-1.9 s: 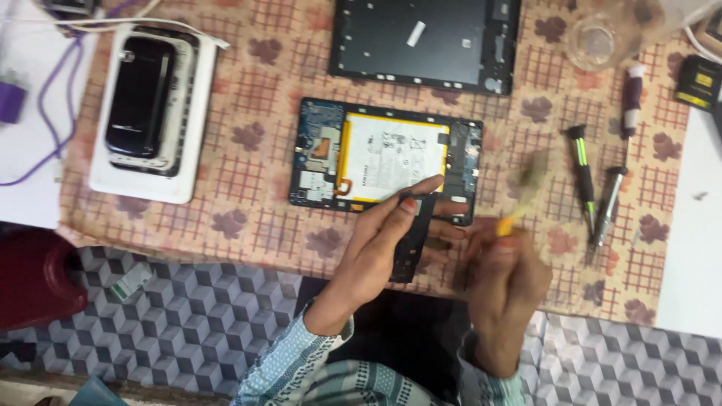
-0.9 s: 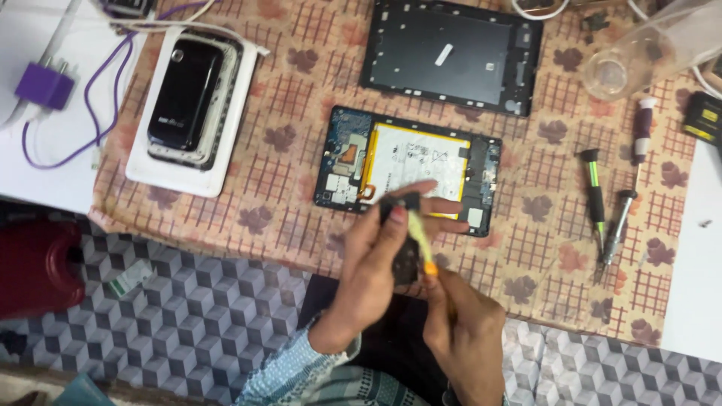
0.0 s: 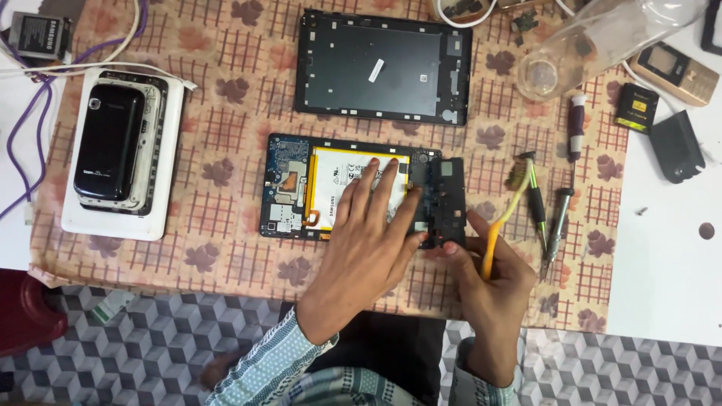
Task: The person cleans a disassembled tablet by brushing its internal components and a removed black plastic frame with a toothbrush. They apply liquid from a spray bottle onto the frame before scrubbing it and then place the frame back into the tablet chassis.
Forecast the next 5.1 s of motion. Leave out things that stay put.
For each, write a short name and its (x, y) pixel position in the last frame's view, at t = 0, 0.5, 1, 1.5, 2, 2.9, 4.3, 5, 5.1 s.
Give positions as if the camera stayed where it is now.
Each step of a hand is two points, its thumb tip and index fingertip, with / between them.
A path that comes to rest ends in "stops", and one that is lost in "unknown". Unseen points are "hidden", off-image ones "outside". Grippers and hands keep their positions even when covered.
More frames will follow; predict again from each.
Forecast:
yellow-orange toothbrush: (500, 221) (541, 226) (538, 219) (533, 232) (505, 231) (541, 233) (546, 236) (491, 234) (491, 236)
narrow black plastic frame: (448, 203) (481, 196) (475, 190) (454, 205) (426, 214) (473, 200) (508, 221) (442, 218) (441, 220)
left hand: (420, 234)/(415, 189) (406, 224)/(398, 181) (394, 230)/(389, 185) (397, 232)/(387, 184) (402, 269)/(387, 203) (411, 256)/(396, 215) (405, 254)/(399, 220) (392, 247)/(394, 211) (388, 251)/(394, 211)
right hand: (448, 244)/(470, 216) (482, 243)/(498, 213) (478, 235)/(497, 209) (460, 252)/(474, 236) (459, 253)/(457, 241) (467, 252)/(482, 220) (478, 253)/(484, 252) (437, 264)/(457, 222) (437, 266)/(455, 229)

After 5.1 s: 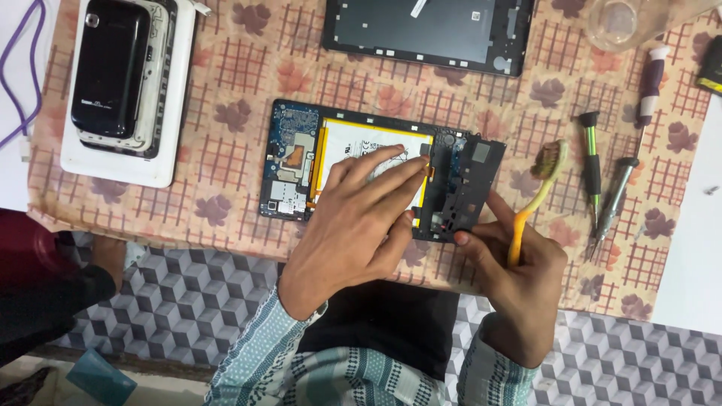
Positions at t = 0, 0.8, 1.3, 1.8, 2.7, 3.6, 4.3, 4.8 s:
yellow-orange toothbrush: (529, 210) (540, 218) (594, 188) (519, 164) (482, 153) (513, 154) (510, 154) (500, 166)
narrow black plastic frame: (470, 187) (457, 195) (458, 239) (449, 195) (438, 185) (443, 182) (447, 181) (439, 183)
left hand: (406, 220)/(417, 175) (420, 214)/(410, 146) (414, 262)/(424, 229) (416, 238)/(414, 202) (423, 240)/(419, 182) (433, 212)/(430, 146) (421, 212)/(435, 160) (425, 218)/(429, 166)
right hand: (461, 240)/(485, 198) (467, 240)/(476, 208) (496, 211)/(519, 199) (444, 202)/(488, 163) (447, 184)/(462, 164) (452, 197)/(475, 163) (450, 198)/(470, 164) (452, 222)/(468, 171)

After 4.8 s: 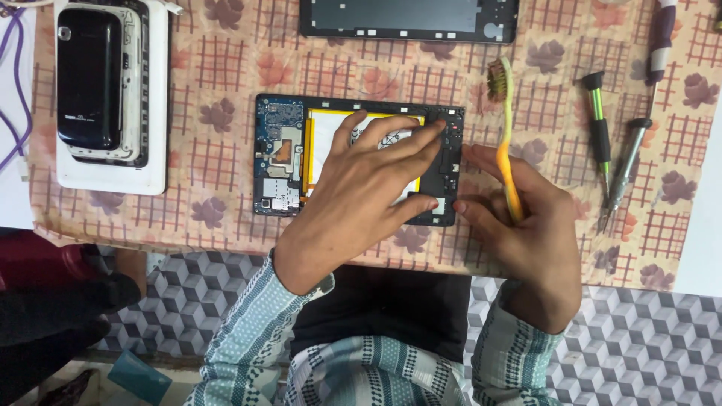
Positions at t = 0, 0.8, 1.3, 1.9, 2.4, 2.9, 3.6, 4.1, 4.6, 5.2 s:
yellow-orange toothbrush: (505, 142) (501, 142) (508, 142) (514, 140) (513, 141) (516, 140) (528, 144) (620, 187) (609, 178) (565, 128)
left hand: (430, 205)/(428, 150) (431, 205)/(426, 150) (431, 211)/(429, 129) (440, 234)/(450, 105) (440, 233)/(451, 91) (444, 228)/(437, 120) (456, 225)/(419, 131) (451, 250)/(416, 123) (451, 242)/(436, 134) (462, 249)/(455, 188)
right hand: (459, 206)/(471, 151) (455, 206)/(467, 153) (458, 203)/(470, 152) (461, 202)/(476, 154) (463, 203)/(479, 151) (466, 197)/(489, 147) (481, 188)/(498, 154) (582, 193)/(579, 182) (552, 178)/(606, 167) (521, 179)/(569, 133)

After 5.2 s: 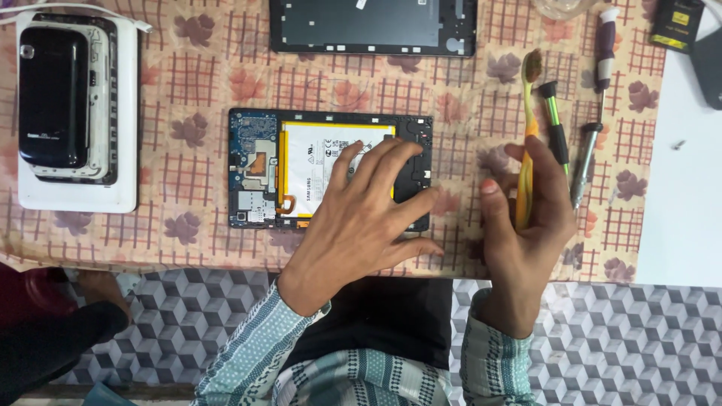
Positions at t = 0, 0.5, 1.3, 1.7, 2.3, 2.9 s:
yellow-orange toothbrush: (530, 138) (525, 143) (517, 146) stops
green and black screwdriver: (557, 140) (557, 140) (557, 140) (558, 145) (505, 204) (514, 207)
left hand: (440, 256)/(431, 197) (444, 259)/(434, 195) (435, 250)/(383, 148) (434, 252)/(389, 149) (433, 254)/(393, 150) (424, 220)/(395, 154)
right hand: (491, 186)/(533, 143) (479, 190)/(514, 150) (550, 172)/(559, 136) (553, 157)/(566, 136) (512, 208)/(576, 185) (526, 206)/(559, 205)

